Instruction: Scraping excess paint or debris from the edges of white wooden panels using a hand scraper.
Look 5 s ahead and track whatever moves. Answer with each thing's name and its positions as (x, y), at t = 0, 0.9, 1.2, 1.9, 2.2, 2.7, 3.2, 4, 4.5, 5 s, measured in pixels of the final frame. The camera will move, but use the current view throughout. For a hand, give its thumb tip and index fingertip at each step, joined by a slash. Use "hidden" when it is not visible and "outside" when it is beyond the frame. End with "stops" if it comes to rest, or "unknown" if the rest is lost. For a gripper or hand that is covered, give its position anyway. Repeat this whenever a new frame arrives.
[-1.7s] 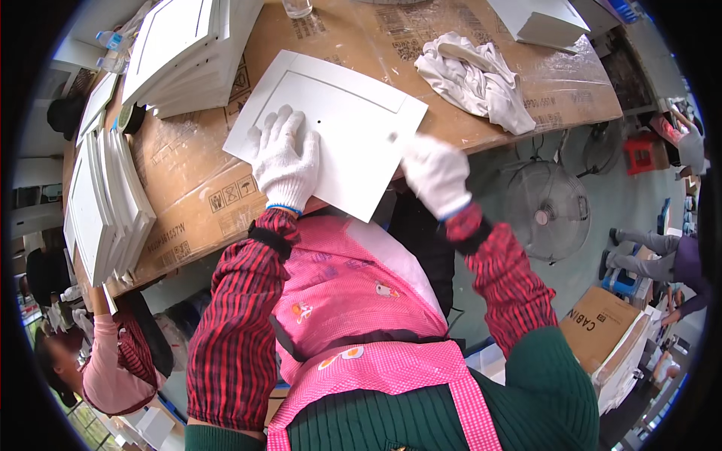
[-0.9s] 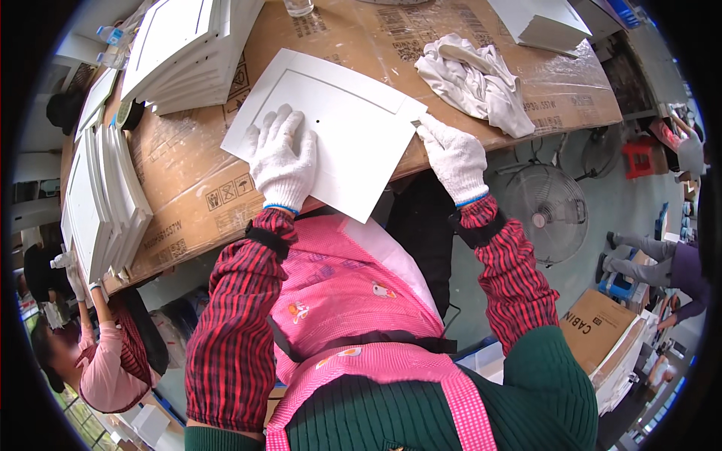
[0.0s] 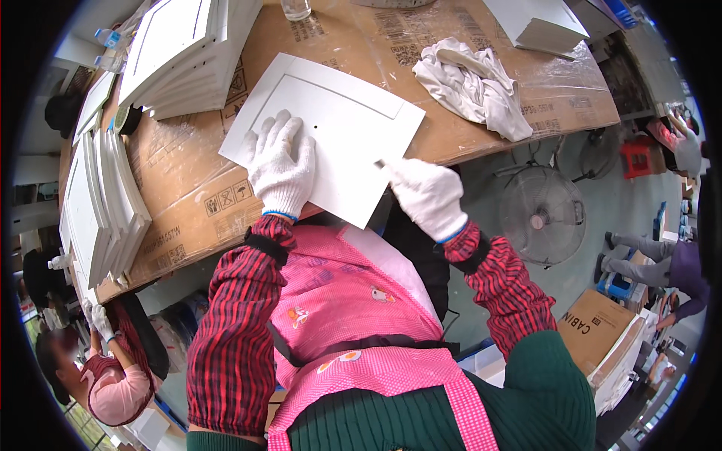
small metal scraper blade: (380, 165) (419, 110) (387, 160) (414, 109) hidden hidden hidden hidden hidden hidden
right hand: (393, 176)/(388, 158) (424, 121)/(423, 108) (392, 168)/(382, 150) (419, 116)/(417, 101) (436, 96)/(435, 85) (425, 101)/(421, 87) (419, 116)/(410, 101) (362, 242)/(359, 232) (363, 255)/(355, 249) (403, 164)/(399, 153)

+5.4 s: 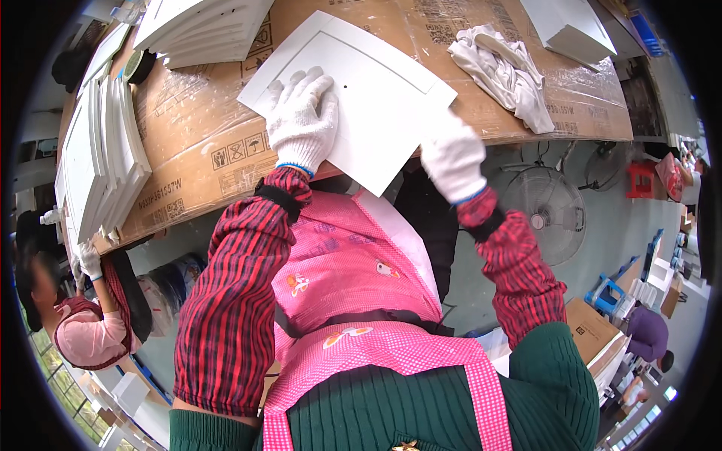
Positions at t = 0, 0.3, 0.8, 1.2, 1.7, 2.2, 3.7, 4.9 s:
small metal scraper blade: hidden hidden hidden hidden hidden (404, 135) (390, 167) hidden
left hand: (327, 94)/(326, 81) (328, 93)/(326, 80) (330, 93)/(326, 81) (330, 93)/(327, 80) (331, 92)/(329, 79) (330, 92)/(327, 79) (331, 91)/(327, 78) (305, 146)/(298, 99)
right hand: (420, 143)/(419, 138) (418, 138)/(414, 130) (405, 169)/(399, 162) (389, 187)/(380, 170) (386, 194)/(373, 186) (417, 150)/(405, 138) (398, 175)/(392, 161) (447, 241)/(423, 254)

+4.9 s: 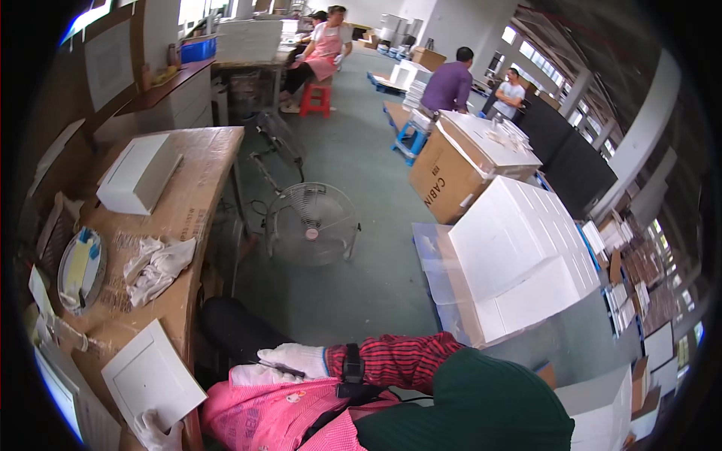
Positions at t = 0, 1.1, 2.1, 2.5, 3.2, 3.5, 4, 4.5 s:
white wooden panel: (151, 381) (161, 396) stops
small metal scraper blade: hidden hidden (179, 358) (181, 346) (177, 343) (179, 352) (172, 344) (185, 378)
left hand: (182, 423)/(153, 412) (151, 423)/(123, 400) (177, 434)/(151, 410) stops
right hand: (260, 353)/(267, 374) (249, 344)/(248, 345) (185, 356)/(173, 351) (186, 348)/(177, 339) (183, 347)/(174, 337) (186, 352)/(176, 342) (177, 346)/(169, 338) (198, 381)/(182, 375)

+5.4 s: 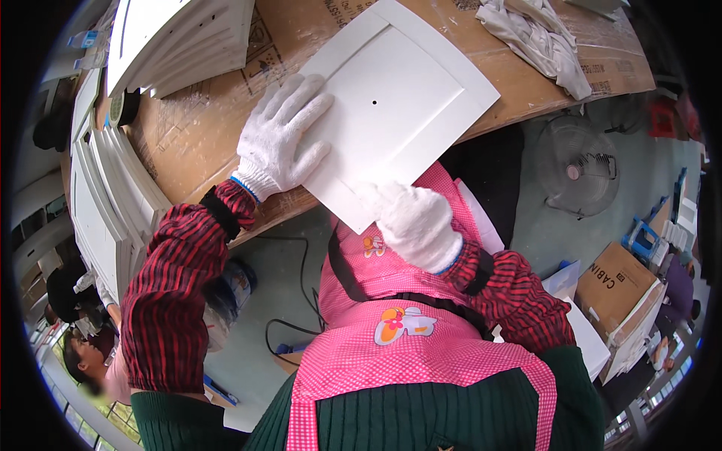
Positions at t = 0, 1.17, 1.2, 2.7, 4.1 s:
small metal scraper blade: hidden (464, 97) (464, 98) (450, 131) (447, 138)
right hand: (383, 201)/(373, 180) (467, 122)/(464, 108) (458, 131)/(456, 118) (458, 145)/(455, 126) (456, 150)/(454, 129)

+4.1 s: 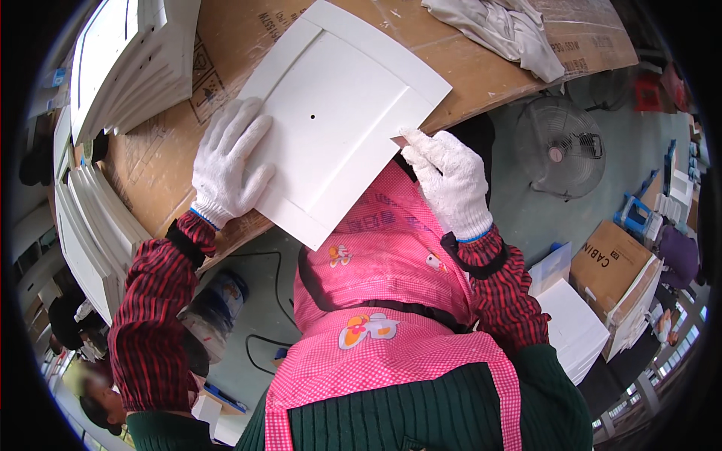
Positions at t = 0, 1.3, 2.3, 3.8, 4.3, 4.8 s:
white wooden panel: (320, 121) (320, 121) (320, 121) (321, 119) (329, 130) (334, 116)
small metal scraper blade: (399, 141) (392, 146) (410, 102) hidden (433, 149) (448, 119)
left hand: (263, 164)/(266, 116) (263, 165)/(266, 116) (263, 163)/(266, 114) (261, 148)/(266, 110) (311, 240)/(306, 200) (297, 99)/(285, 50)
right hand: (411, 152)/(406, 130) (401, 156)/(397, 132) (419, 114)/(418, 93) (354, 259)/(344, 227) (449, 149)/(456, 179) (454, 128)/(461, 111)

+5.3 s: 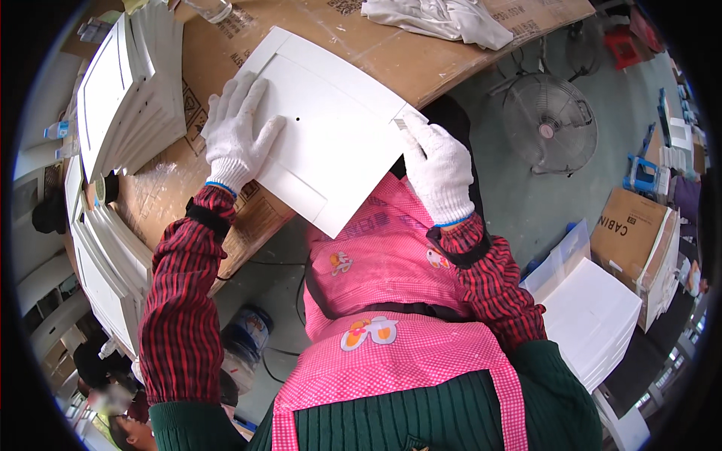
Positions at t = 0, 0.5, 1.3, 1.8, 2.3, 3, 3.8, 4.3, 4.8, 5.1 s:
small metal scraper blade: (400, 124) (417, 109) (440, 106) (455, 97) (427, 122) (429, 124) (422, 124) (422, 126) (417, 142) (423, 134)
right hand: (404, 131)/(404, 115) (420, 115)/(423, 99) (440, 114)/(442, 98) (454, 101)/(459, 89) (432, 132)/(433, 115) (433, 131)/(436, 117) (429, 130)/(430, 115) (430, 133)/(431, 117) (427, 147)/(429, 130) (430, 144)/(431, 127)

